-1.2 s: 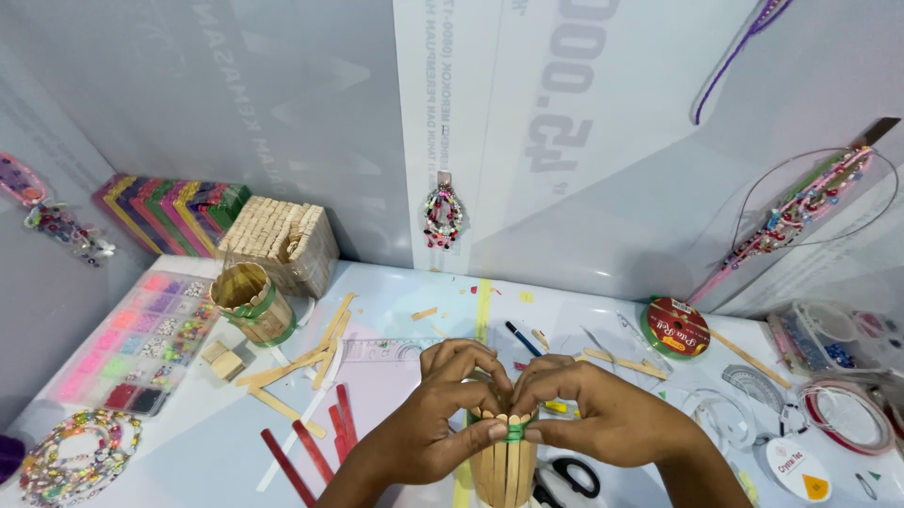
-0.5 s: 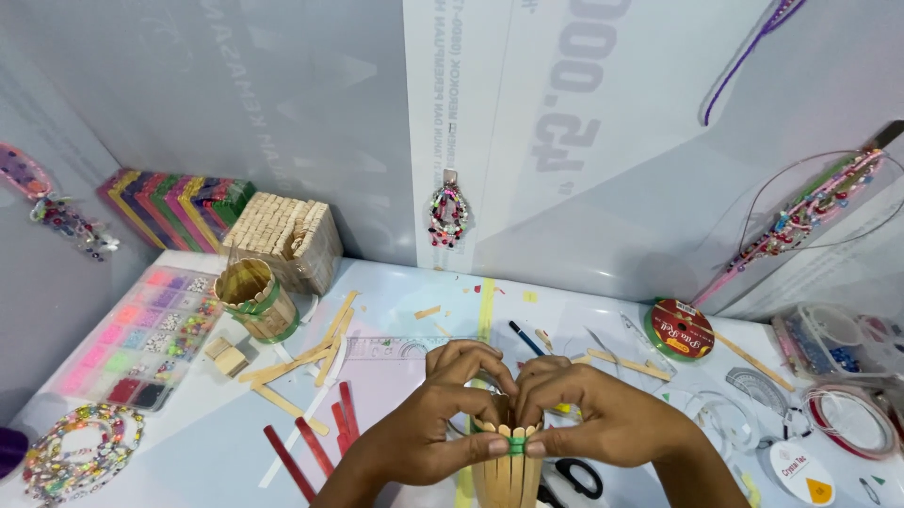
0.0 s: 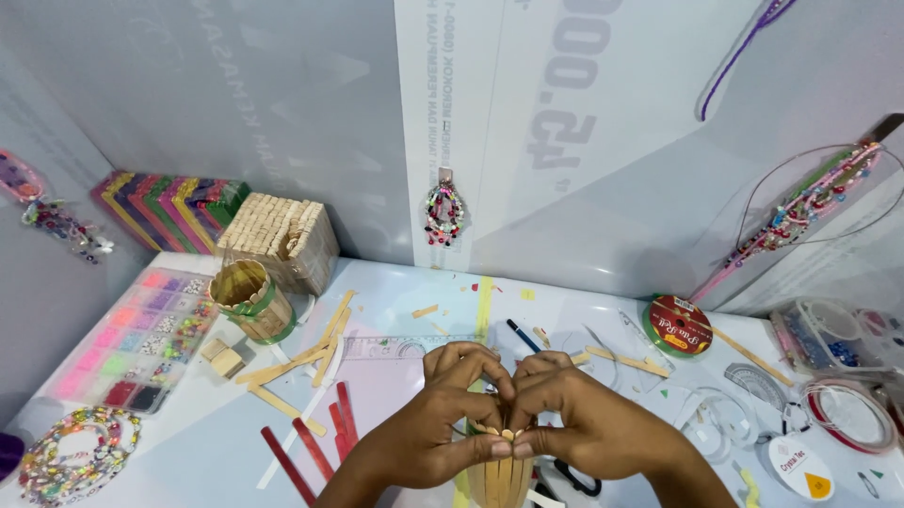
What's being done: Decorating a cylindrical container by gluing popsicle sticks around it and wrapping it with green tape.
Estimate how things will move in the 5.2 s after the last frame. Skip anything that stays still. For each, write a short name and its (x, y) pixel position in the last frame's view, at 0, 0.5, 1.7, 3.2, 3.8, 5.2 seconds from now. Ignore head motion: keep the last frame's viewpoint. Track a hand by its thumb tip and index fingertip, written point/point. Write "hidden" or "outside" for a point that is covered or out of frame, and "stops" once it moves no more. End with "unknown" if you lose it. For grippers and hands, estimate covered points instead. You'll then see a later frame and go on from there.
popsicle-stick cup with green tape: (500, 466) (505, 405) (505, 391) (495, 393) (497, 388) (494, 395)
left hand: (514, 449)/(495, 450) (506, 414)/(487, 316) (527, 441)/(488, 326) (516, 429)/(502, 389) (515, 415)/(503, 366) (524, 438)/(518, 363)
right hand: (502, 453)/(515, 456) (518, 397)/(524, 401) (494, 401)/(509, 414) (489, 418)/(497, 425) (484, 419)/(499, 431) (505, 429)/(510, 424)

